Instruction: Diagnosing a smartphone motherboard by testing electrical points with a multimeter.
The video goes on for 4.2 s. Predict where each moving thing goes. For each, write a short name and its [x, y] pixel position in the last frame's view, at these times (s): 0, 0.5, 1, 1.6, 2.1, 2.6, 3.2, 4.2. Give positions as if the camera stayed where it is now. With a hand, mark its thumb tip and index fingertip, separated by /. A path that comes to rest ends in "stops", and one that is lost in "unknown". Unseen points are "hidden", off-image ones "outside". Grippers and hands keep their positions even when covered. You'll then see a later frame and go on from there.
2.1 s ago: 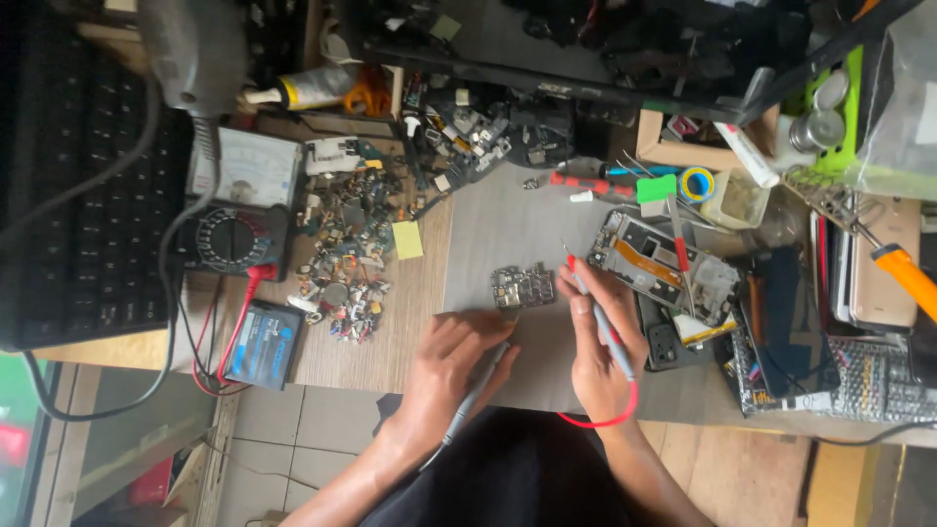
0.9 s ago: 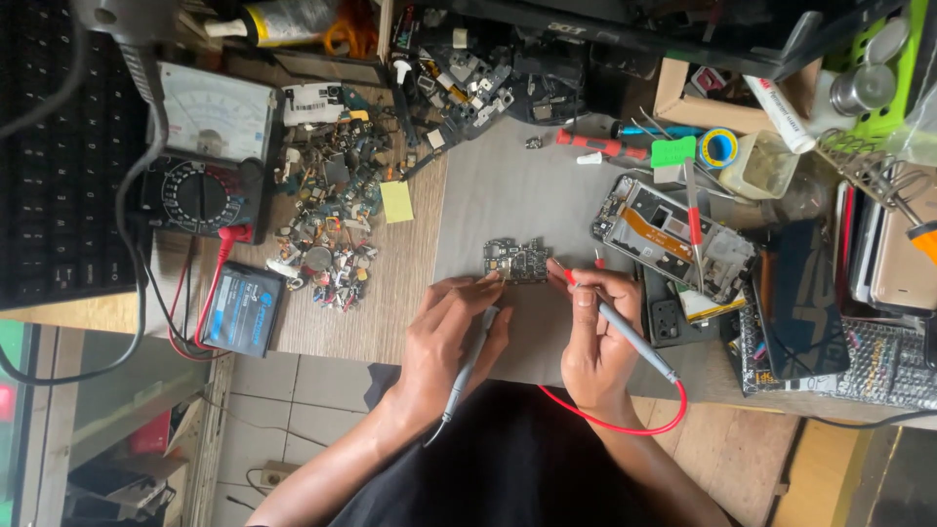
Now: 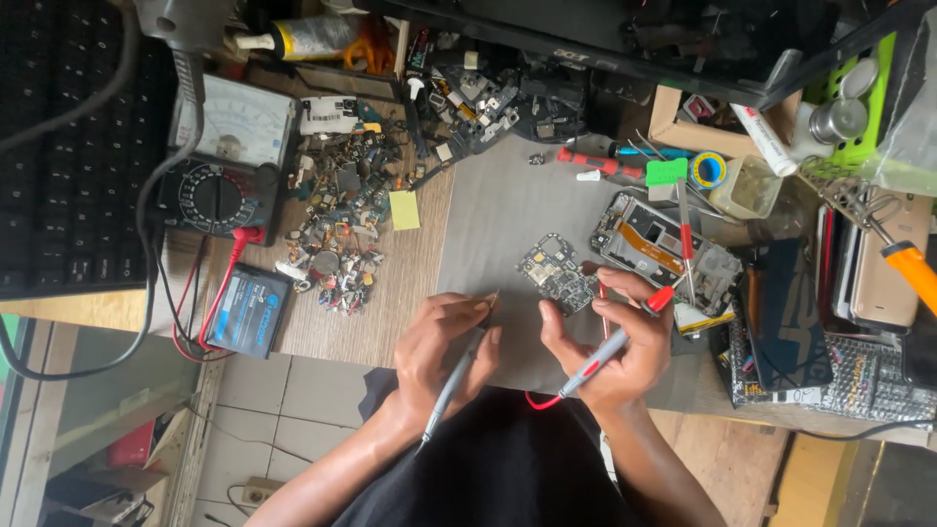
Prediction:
small smartphone motherboard: [558, 274] [557, 285] [556, 292] [555, 293] [572, 319] [566, 323] [575, 324] [503, 286]
gray multimeter probe with red tip and red lead: [613, 346] [616, 355] [616, 365] [616, 367] [624, 349] [635, 345] [643, 356] [560, 307]
gray multimeter probe with black lead: [455, 376] [457, 382] [460, 388] [456, 390] [466, 418] [446, 352] [432, 364] [438, 373]
left hand: [501, 330]/[485, 314] [503, 326]/[495, 307] [513, 331]/[504, 304] [512, 333]/[502, 308] [521, 359]/[545, 322] [524, 326]/[527, 283] [503, 328]/[503, 276] [473, 325]/[468, 298]
right hand: [539, 304]/[599, 301] [540, 316]/[598, 312] [537, 323]/[596, 320] [534, 323]/[594, 320] [546, 350]/[602, 310] [556, 366]/[612, 277] [563, 359]/[610, 287] [529, 305]/[533, 250]

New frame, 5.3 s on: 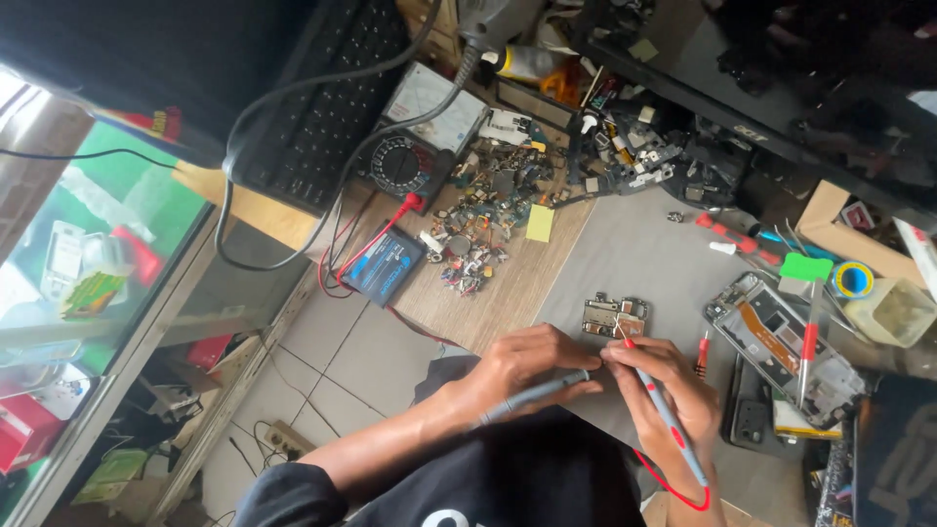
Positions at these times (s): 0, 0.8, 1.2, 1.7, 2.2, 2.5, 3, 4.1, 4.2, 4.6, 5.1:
gray multimeter probe with red tip and red lead: [665, 411] [683, 403] [728, 395] [680, 426] [717, 404] [721, 395] [701, 384] [691, 380] stops
gray multimeter probe with black lead: [539, 392] [508, 356] [498, 377] [508, 377] [513, 382] [538, 384] [550, 388] stops
left hand: [597, 391]/[596, 364] [561, 364]/[558, 353] [572, 371]/[564, 373] [595, 369]/[593, 374] [573, 353]/[596, 345] [594, 366]/[589, 352] [602, 362]/[597, 353] stops
right hand: [613, 361]/[614, 354] [609, 368]/[623, 342] [696, 356]/[675, 325] [623, 397]/[618, 380] [671, 372]/[677, 338] [675, 354]/[656, 347] [647, 341]/[643, 344] [636, 337]/[636, 335] stops

